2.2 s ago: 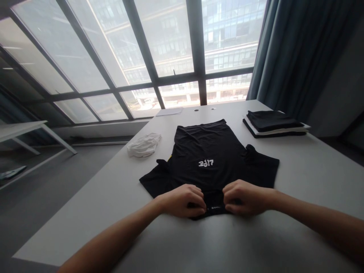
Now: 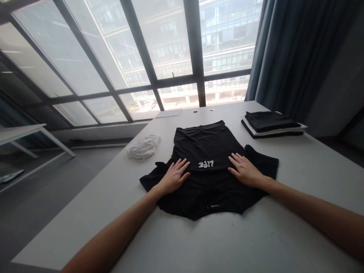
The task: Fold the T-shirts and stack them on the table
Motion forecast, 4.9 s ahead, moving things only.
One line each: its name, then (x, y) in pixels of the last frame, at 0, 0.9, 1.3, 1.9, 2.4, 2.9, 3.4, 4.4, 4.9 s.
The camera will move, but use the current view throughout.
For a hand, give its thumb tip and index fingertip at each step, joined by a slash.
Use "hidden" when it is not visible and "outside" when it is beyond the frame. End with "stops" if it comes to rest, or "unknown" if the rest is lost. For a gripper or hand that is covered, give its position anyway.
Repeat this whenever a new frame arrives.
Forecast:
black T-shirt with white lettering: (206, 165) (207, 165) (206, 164) (207, 164) (207, 164) (207, 166) (209, 170) (210, 173) (210, 173)
left hand: (190, 173)/(192, 163) (202, 201)/(210, 179) (192, 175)/(198, 164) (186, 165)/(186, 156) (198, 168)/(199, 159) (184, 140)/(184, 136) (180, 134)/(179, 131) (180, 124)/(178, 125) (179, 128)/(178, 129)
right hand: (228, 168)/(226, 157) (223, 187)/(214, 171) (225, 174)/(217, 164) (243, 146)/(239, 142) (231, 134)/(226, 134) (219, 135)/(217, 132) (226, 125)/(226, 125) (223, 114)/(224, 114) (224, 121)/(225, 121)

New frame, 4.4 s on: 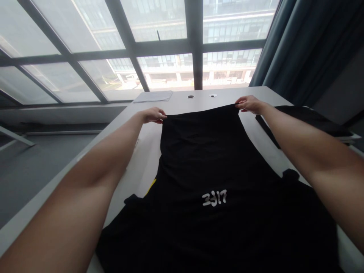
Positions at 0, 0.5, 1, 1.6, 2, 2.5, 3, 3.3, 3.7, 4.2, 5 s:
black T-shirt with white lettering: (214, 194) (214, 195) (214, 193) (214, 193) (213, 191) (212, 186) (208, 183) (207, 185) (208, 185) (207, 181) (214, 196)
left hand: (170, 119)/(167, 119) (169, 126)/(166, 127) (168, 118)/(162, 123) (194, 130)/(193, 124) (186, 124)/(184, 119) unknown
right hand: (234, 107)/(235, 106) (234, 116)/(234, 117) (232, 104)/(236, 110) (218, 124)/(217, 120) (222, 120)/(223, 115) (210, 132)/(210, 125) (215, 127)/(215, 122) (216, 125)/(216, 120) (221, 140)/(218, 132) (231, 151)/(226, 141) (232, 202)/(220, 182)

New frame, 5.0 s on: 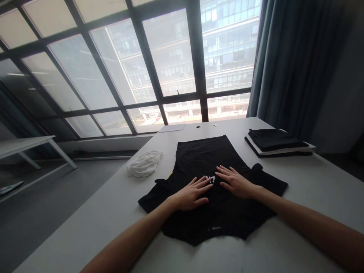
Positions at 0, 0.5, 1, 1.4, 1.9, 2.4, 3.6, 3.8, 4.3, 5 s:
left hand: (208, 202)/(215, 185) (201, 231)/(211, 209) (196, 212)/(199, 194) (184, 193)/(181, 180) (172, 182)/(172, 178) (162, 187)/(156, 188) (173, 168)/(173, 170) (173, 168)/(172, 169) (174, 165)/(176, 164) (172, 165)/(172, 167)
right hand: (220, 185)/(213, 175) (234, 222)/(221, 200) (235, 235)/(221, 205) (232, 198)/(226, 182) (233, 200)/(228, 185) unknown

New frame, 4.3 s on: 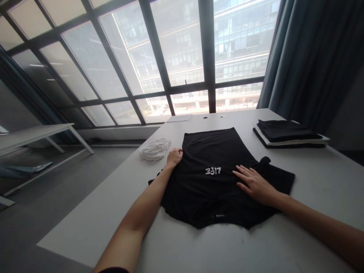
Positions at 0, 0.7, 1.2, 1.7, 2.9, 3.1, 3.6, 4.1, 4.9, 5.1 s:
black T-shirt with white lettering: (213, 171) (214, 172) (213, 171) (213, 171) (215, 173) (216, 176) (217, 176) (217, 177) (217, 182) (217, 183)
left hand: (181, 152)/(183, 151) (179, 152)/(179, 153) (195, 154)/(191, 149) (204, 160)/(202, 152) (199, 160)/(201, 158) (199, 162)/(201, 158) (200, 162)/(202, 158) (200, 162)/(202, 157) (190, 135)/(188, 134) (190, 133)/(189, 132)
right hand: (237, 183)/(231, 172) (237, 184)/(232, 172) (237, 184)/(232, 171) (237, 183)/(231, 172) (191, 138)/(188, 148) (191, 130)/(187, 135) (193, 132)/(191, 135) (194, 130)/(191, 133) (196, 141)/(193, 142) (193, 146)/(192, 143)

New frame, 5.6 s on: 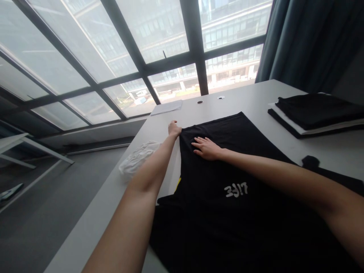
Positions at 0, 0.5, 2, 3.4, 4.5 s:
black T-shirt with white lettering: (236, 190) (234, 188) (229, 184) stops
left hand: (183, 129)/(180, 122) (203, 134)/(199, 129) (216, 130)/(216, 127) (184, 127)/(190, 123) (206, 175)/(201, 162)
right hand: (194, 151)/(191, 144) (212, 130)/(211, 124) (227, 126)/(222, 124) (237, 111)/(227, 113) (262, 153)/(254, 149)

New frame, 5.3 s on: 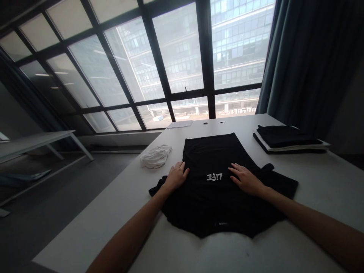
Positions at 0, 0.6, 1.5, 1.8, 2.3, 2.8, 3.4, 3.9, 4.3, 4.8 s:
black T-shirt with white lettering: (215, 177) (215, 177) (215, 179) (217, 189) (218, 190) (220, 191) (221, 192) (224, 196) (224, 200) (223, 201)
left hand: (190, 168)/(187, 163) (192, 164)/(189, 158) (194, 192)/(198, 179) (193, 210)/(199, 193) (202, 204)/(205, 187) (203, 205)/(205, 187) (202, 205)/(205, 187) (185, 148)/(184, 146) (187, 142)/(186, 142) (190, 142)/(187, 141)
right hand: (231, 177)/(227, 168) (231, 177)/(228, 168) (244, 188)/(235, 177) (248, 204)/(239, 188) (188, 158)/(185, 170) (188, 136)/(183, 142) (194, 135)/(191, 138) (198, 149)/(196, 150) (196, 154)/(193, 153) (195, 153)/(194, 153)

